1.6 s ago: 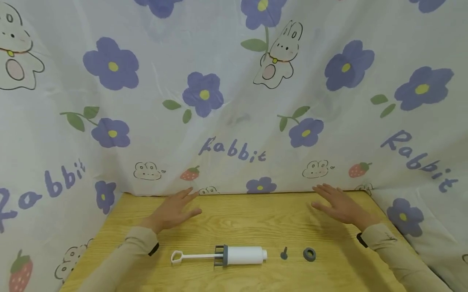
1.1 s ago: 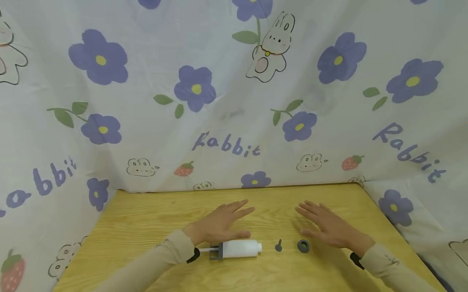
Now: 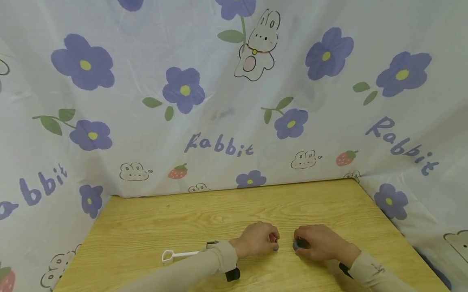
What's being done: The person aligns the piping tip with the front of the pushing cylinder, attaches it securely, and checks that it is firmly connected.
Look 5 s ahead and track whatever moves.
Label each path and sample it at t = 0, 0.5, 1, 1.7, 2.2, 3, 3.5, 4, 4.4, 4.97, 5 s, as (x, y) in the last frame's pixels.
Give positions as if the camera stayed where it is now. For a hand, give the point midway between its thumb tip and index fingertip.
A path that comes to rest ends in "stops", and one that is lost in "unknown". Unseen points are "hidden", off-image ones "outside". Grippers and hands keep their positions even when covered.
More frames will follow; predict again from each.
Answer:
white piping cylinder with plunger: (228, 252) (228, 252) (228, 252) (228, 252) (228, 252) (228, 252) (228, 252) (226, 249) (222, 233) (226, 232) (226, 232)
narrow gray piping tip: (276, 245) (270, 235) (261, 219) (263, 222) (275, 224) (276, 225) (277, 225) (279, 229) (277, 230) (270, 229) (270, 229)
gray screw ring: (298, 243) (290, 235) (274, 219) (267, 220) (267, 222) (268, 222) (269, 222) (271, 225) (269, 227) (261, 230) (261, 230)
left hand: (272, 241) (265, 230) (256, 218) (259, 223) (257, 219) (249, 218) (212, 235) (218, 250) (215, 235) stops
right hand: (287, 245) (281, 234) (265, 219) (257, 219) (258, 221) (259, 221) (260, 222) (262, 224) (259, 226) (252, 228) (252, 228)

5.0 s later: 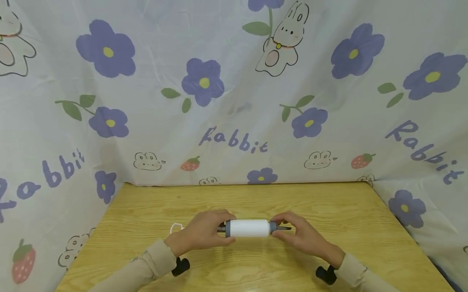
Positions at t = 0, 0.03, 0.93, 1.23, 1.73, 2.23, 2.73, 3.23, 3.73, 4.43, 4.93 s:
white piping cylinder with plunger: (240, 228) (240, 228) (243, 229) (244, 228) (244, 229) (247, 229) (246, 226) (247, 229) (244, 226) (248, 231) (250, 225)
narrow gray piping tip: (283, 228) (283, 228) (285, 230) (287, 228) (284, 230) (289, 231) (290, 225) (288, 225) (287, 225) (292, 230) (294, 225)
gray screw ring: (273, 228) (273, 228) (278, 229) (277, 227) (277, 230) (281, 229) (279, 225) (281, 230) (278, 226) (281, 231) (284, 225)

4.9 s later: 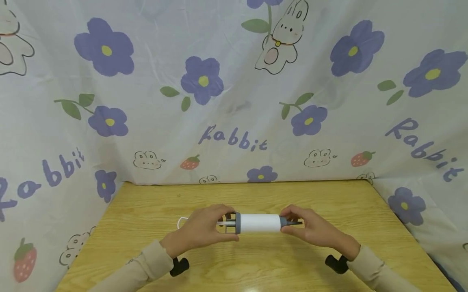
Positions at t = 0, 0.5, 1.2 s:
white piping cylinder with plunger: (250, 223) (250, 229) (249, 241)
narrow gray piping tip: (294, 223) (289, 227) (284, 241)
gray screw ring: (284, 223) (281, 227) (278, 240)
left hand: (231, 224) (231, 229) (230, 241)
right hand: (274, 222) (271, 226) (267, 239)

